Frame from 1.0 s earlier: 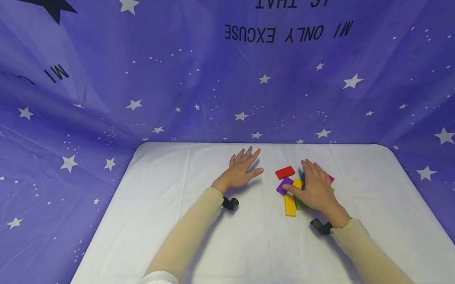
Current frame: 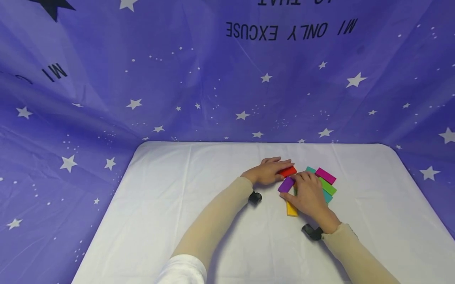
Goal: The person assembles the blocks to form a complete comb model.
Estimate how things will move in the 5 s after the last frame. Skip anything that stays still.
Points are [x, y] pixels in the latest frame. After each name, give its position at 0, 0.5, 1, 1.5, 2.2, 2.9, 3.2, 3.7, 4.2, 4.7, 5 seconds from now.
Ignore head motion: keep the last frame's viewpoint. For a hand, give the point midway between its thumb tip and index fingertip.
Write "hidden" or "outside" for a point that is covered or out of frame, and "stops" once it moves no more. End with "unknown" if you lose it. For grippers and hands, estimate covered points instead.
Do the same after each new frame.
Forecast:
red rectangular block: [287, 172] [287, 172] [283, 173] [278, 173] [256, 167] [242, 167] stops
purple rectangular block: [286, 185] [286, 185] [286, 185] [286, 185] [286, 185] [286, 181] [286, 181] [284, 179] [274, 167] [261, 157] [253, 154]
left hand: [289, 171] [290, 173] [287, 174] [281, 175] [258, 168] [243, 166] [242, 166] [237, 166] stops
right hand: [287, 187] [287, 187] [287, 188] [287, 188] [287, 186] [287, 182] [286, 182] [284, 180] [275, 168] [260, 158] [253, 154]

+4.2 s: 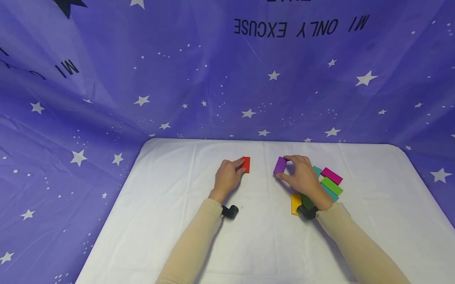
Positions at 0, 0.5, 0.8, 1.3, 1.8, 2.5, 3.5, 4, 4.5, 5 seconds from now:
purple rectangular block: [280, 166] [266, 156] [259, 152] [251, 148] [248, 148] stops
left hand: [243, 165] [243, 164] [243, 164] [243, 164] [243, 164] [243, 164] [244, 164] [242, 162] [242, 158] [244, 153]
right hand: [280, 167] [266, 157] [258, 152] [251, 149] [248, 148] [248, 149] [247, 149] [254, 146] [284, 151] [301, 171]

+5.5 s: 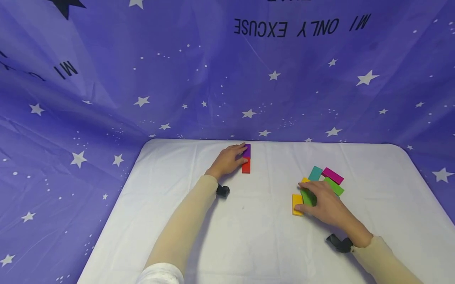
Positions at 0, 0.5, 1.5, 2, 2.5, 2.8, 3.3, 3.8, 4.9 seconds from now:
long yellow block: [297, 204] [297, 204] [289, 195] [281, 189] [271, 184] [264, 184] [256, 183] [252, 182] [247, 181]
right hand: [297, 197] [295, 206] [288, 197] [279, 191] [269, 187] [262, 186] [254, 185] [249, 183] [245, 183]

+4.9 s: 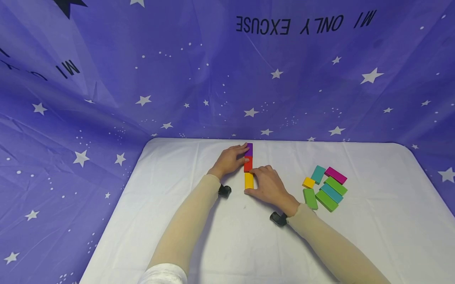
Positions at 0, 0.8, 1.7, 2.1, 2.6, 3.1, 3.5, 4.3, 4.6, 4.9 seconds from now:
right hand: [247, 182] [247, 181] [256, 176] [274, 174] [301, 178] [313, 182] [312, 185] [302, 183] stops

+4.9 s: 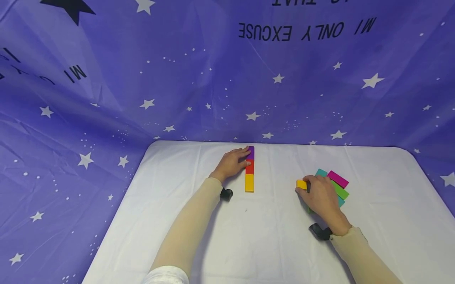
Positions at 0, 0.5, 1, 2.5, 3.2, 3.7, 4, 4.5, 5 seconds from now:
small yellow square block: [301, 185] [301, 184] [297, 183] [265, 194] [254, 197] [252, 197] stops
right hand: [301, 186] [301, 186] [296, 184] [264, 196] [252, 198] stops

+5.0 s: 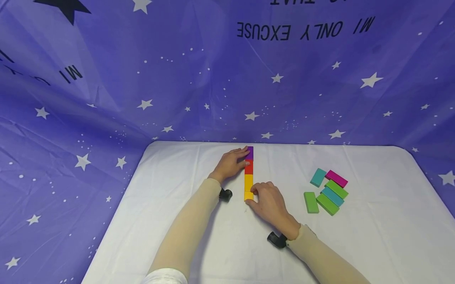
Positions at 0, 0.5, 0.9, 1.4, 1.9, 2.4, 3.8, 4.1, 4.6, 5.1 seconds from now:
teal rectangular block: [318, 177] [318, 177] [318, 177] [318, 177] [318, 177] [318, 176] [316, 176] [316, 175] [313, 174] [305, 176]
right hand: [248, 198] [251, 195] [270, 181] [297, 171] [313, 172] [319, 175] [315, 176] [315, 176] [313, 175] [306, 177]

